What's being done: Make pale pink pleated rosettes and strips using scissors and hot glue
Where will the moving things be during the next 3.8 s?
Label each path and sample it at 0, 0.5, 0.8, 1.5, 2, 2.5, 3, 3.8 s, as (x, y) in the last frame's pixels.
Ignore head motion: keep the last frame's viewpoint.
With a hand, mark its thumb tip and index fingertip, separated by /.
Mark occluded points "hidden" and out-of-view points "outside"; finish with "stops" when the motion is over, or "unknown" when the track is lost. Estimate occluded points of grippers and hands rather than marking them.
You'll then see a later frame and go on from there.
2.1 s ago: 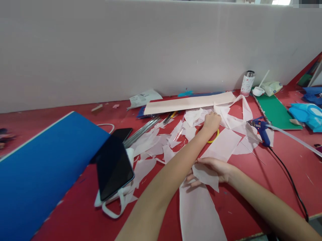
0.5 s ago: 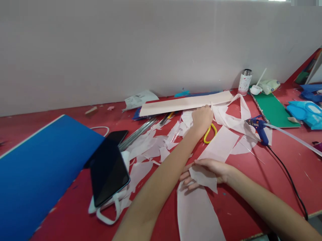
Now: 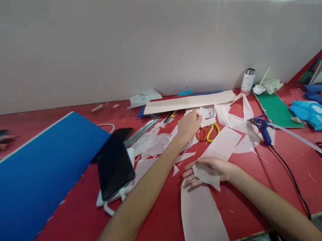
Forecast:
leaf-shaped pale pink fabric piece: (207, 175) (207, 175) (207, 175) (206, 176) (204, 177) (202, 177) (201, 177) (199, 178)
small narrow pale pink fabric scrap: (207, 122) (210, 124) (206, 131) (166, 124) (152, 122) stops
left hand: (199, 116)/(199, 117) (203, 125)/(204, 126) (199, 134)/(199, 135) (155, 120)/(154, 126) (168, 132)/(170, 129) (182, 148)/(191, 137) (191, 149)/(198, 139) (171, 146)/(181, 142)

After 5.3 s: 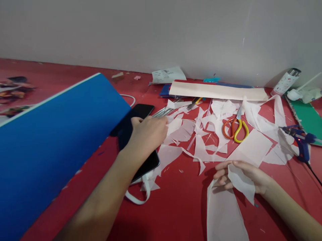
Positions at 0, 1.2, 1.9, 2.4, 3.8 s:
leaf-shaped pale pink fabric piece: (241, 182) (246, 164) (245, 157) (246, 153) (242, 167)
left hand: (165, 125)/(168, 129) (235, 172)/(247, 167) (248, 172)/(240, 174) (255, 179)/(251, 171) (242, 146)/(240, 149)
right hand: (233, 162)/(218, 169) (247, 142)/(234, 140) (246, 142)/(235, 142) (250, 141)/(236, 142) (245, 140)/(234, 145)

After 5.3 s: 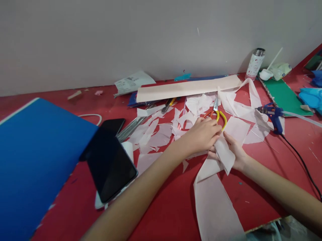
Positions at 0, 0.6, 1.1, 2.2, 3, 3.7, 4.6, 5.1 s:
leaf-shaped pale pink fabric piece: (225, 153) (226, 156) (226, 157) (228, 149) (217, 131) (223, 137) (222, 130) (222, 127)
left hand: (218, 134)/(217, 138) (220, 135)/(217, 139) (219, 137)/(217, 141) (216, 136)/(216, 139) (207, 128)/(205, 129) (220, 132)/(223, 132) (214, 127)/(222, 122) (216, 124)/(218, 117)
right hand: (221, 132)/(215, 138) (222, 132)/(214, 139) (223, 130)/(211, 137) (223, 128)/(209, 133) (222, 135)/(218, 142) (222, 145)/(215, 146) (224, 135)/(220, 142) (227, 126)/(228, 137)

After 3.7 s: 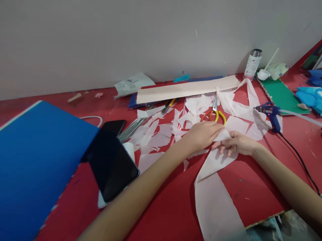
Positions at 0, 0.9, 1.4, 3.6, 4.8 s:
leaf-shaped pale pink fabric piece: (222, 136) (221, 129) (222, 126) (227, 120) (221, 126)
left hand: (219, 131)/(222, 131) (213, 126)/(221, 121) (215, 123)/(217, 116) unknown
right hand: (221, 143)/(215, 145) (223, 134)/(219, 141) (226, 125)/(227, 135) (235, 122)/(244, 133) (231, 125)/(241, 137)

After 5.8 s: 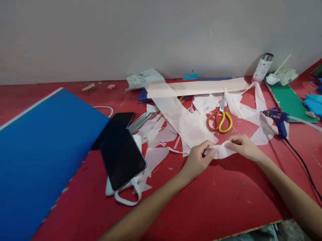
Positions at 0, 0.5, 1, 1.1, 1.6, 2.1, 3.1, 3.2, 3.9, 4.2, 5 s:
leaf-shaped pale pink fabric piece: (221, 151) (220, 147) (218, 147) (218, 147) (218, 147) (218, 148) (218, 149) (218, 149) (219, 149) (217, 152) (221, 158)
left hand: (214, 150)/(213, 155) (212, 142)/(218, 142) (211, 146)/(214, 145) (211, 147)/(214, 146) (214, 149)/(216, 147) (213, 149)/(215, 147) (212, 149)/(216, 149) (212, 148)/(216, 148) (206, 145)/(211, 138) (205, 143)/(208, 136) (213, 151)/(214, 139)
right hand: (224, 144)/(228, 151) (226, 141)/(231, 148) (226, 143)/(222, 145) (226, 143)/(222, 145) (226, 148)/(222, 147) (225, 147)/(222, 147) (224, 147)/(220, 148) (224, 146)/(221, 148) (222, 147)/(233, 154) (222, 153)/(236, 156) (218, 154)/(227, 159)

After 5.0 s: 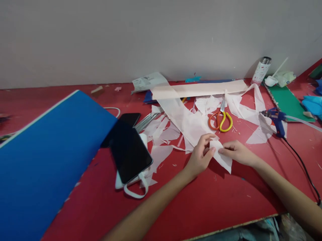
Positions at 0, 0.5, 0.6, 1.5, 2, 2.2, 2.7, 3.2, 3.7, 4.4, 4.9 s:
leaf-shaped pale pink fabric piece: (221, 155) (221, 156) (221, 155) (219, 160) stops
left hand: (214, 148)/(215, 137) (216, 151)/(217, 137) (216, 151)/(216, 136) (215, 154)/(220, 146) (216, 153)/(214, 154) (216, 152)/(215, 155) (216, 152)/(215, 154) (216, 151)/(214, 155) (216, 152)/(214, 155) (213, 152)/(212, 157) (215, 152)/(211, 156)
right hand: (218, 151)/(227, 156) (218, 148)/(223, 153) (219, 146)/(223, 151) (226, 150)/(225, 153) (225, 150)/(227, 153) (225, 150)/(227, 152) (225, 149)/(226, 148) (224, 150)/(221, 150) (221, 151)/(220, 151) (224, 152)/(220, 152) (225, 149)/(222, 150)

